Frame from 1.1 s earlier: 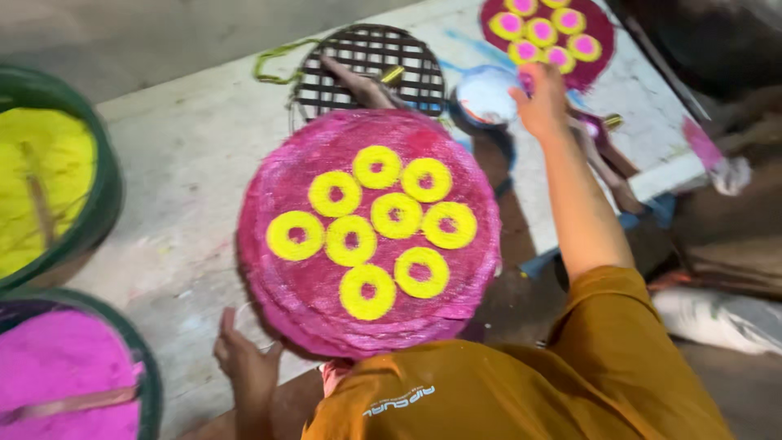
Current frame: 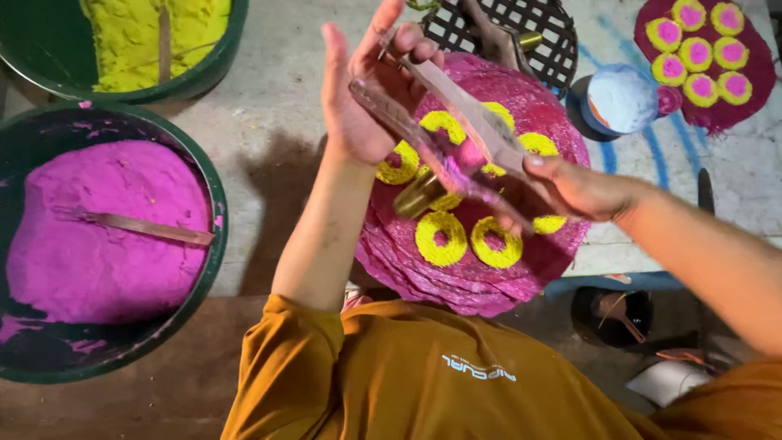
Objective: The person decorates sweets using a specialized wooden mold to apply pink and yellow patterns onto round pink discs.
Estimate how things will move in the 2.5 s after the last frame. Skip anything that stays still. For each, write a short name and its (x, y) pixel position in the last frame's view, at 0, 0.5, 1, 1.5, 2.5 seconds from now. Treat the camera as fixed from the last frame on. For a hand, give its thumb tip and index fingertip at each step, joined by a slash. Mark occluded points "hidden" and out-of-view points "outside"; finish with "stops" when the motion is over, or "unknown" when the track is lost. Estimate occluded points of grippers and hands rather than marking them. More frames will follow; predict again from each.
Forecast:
wooden mold press with brass nozzle and pink dough: (458, 149) (422, 127) (456, 146) (474, 140) (501, 198)
left hand: (318, 27)/(398, 9) (291, 19)/(329, 37) (336, 35)/(365, 51) (369, 44)/(398, 64) (395, 88)/(446, 99)
right hand: (525, 160)/(474, 177) (466, 136)/(465, 182) (511, 156)/(488, 200) (520, 154)/(514, 192) (561, 205)/(537, 249)

